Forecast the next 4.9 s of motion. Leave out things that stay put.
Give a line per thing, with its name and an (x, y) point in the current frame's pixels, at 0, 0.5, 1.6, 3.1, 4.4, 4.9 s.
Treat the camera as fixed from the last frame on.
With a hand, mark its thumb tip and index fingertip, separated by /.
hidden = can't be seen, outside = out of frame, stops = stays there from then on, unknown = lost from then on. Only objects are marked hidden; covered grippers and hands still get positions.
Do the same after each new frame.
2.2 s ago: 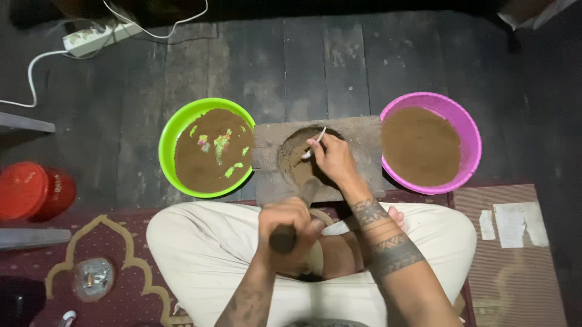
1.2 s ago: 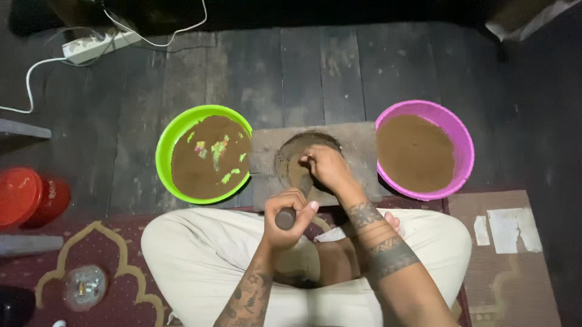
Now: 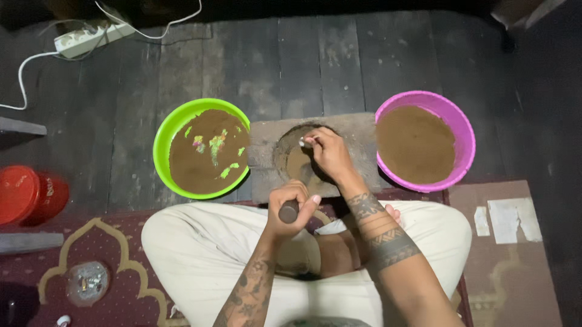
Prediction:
dark pestle: (296, 196) (295, 218) (294, 199) (300, 197) (295, 197) (297, 209)
left hand: (319, 195)/(301, 214) (332, 218)/(299, 240) (317, 197)/(299, 216) (324, 196)/(305, 214) (316, 195)/(298, 215) (328, 209)/(306, 233)
right hand: (307, 139)/(306, 141) (304, 153)/(307, 157) (306, 141)/(305, 142) (303, 142)/(304, 144) (307, 140)/(306, 141) (305, 155)/(309, 157)

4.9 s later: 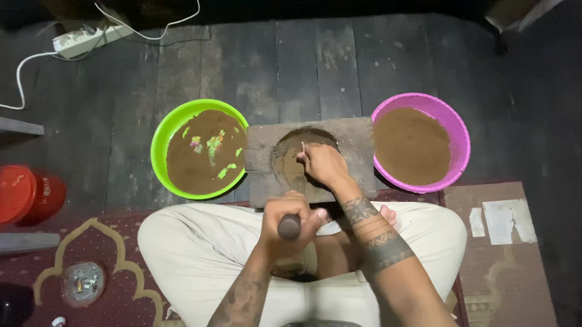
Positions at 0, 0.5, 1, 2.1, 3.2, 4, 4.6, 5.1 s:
dark pestle: (294, 209) (292, 206) (295, 198) (290, 209) (289, 197) (289, 198) (290, 197) (284, 208)
small metal spoon: (304, 152) (300, 156) (306, 145) (306, 148) (306, 148) (306, 150) (310, 140) (302, 152)
left hand: (324, 209)/(302, 232) (320, 205)/(298, 230) (320, 198)/(299, 217) (319, 207)/(296, 231) (308, 192)/(294, 214) (310, 195)/(295, 217) (313, 193)/(298, 214) (320, 209)/(291, 231)
right hand: (302, 155)/(306, 158) (297, 158)/(300, 162) (307, 146)/(308, 146) (302, 150)/(310, 157) (305, 144)/(301, 145) (301, 145)/(305, 150) (305, 139)/(306, 143) (296, 155)/(301, 160)

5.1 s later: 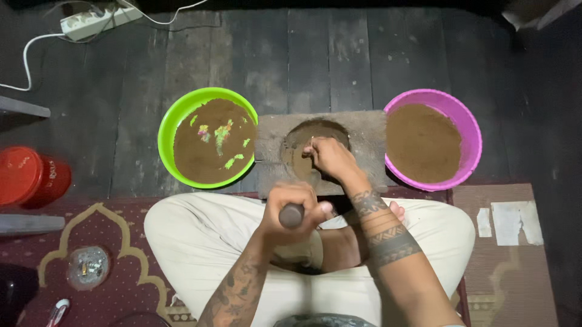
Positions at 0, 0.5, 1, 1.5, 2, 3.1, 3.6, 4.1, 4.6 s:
dark pestle: (297, 200) (281, 179) (277, 174) (275, 172) (275, 171) (296, 183) (307, 187) (309, 189) (303, 208)
small metal spoon: (312, 145) (327, 142) (333, 152) (331, 148) (322, 144) (327, 135) (316, 144) (322, 137) (318, 147)
left hand: (334, 203)/(304, 223) (292, 176)/(279, 197) (292, 172)/(277, 190) (292, 169)/(278, 186) (292, 169)/(277, 187) (306, 171)/(295, 200) (324, 180)/(309, 204) (335, 190)/(316, 211) (336, 210)/(313, 229)
right hand: (306, 148)/(311, 153) (324, 138)/(327, 143) (324, 153)/(330, 154) (326, 146)/(332, 148) (318, 142)/(324, 146) (325, 131)/(326, 135) (313, 144)/(318, 149) (318, 136)/(321, 145) (313, 146)/(317, 154)

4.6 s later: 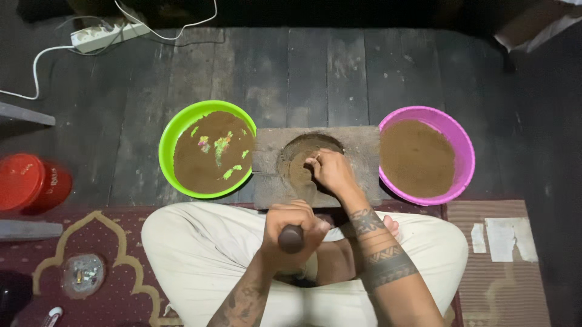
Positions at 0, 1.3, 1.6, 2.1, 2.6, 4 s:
dark pestle: (296, 220) (318, 170) (323, 183) (309, 194) (309, 201) (294, 185)
left hand: (328, 223)/(305, 241) (339, 168)/(330, 176) (350, 184)/(340, 191) (331, 191)/(317, 202) (332, 202)/(317, 215) (317, 182)/(300, 202)
right hand: (310, 159)/(314, 167) (311, 149)/(311, 151) (309, 146)/(309, 150) (309, 151)/(311, 155) stops

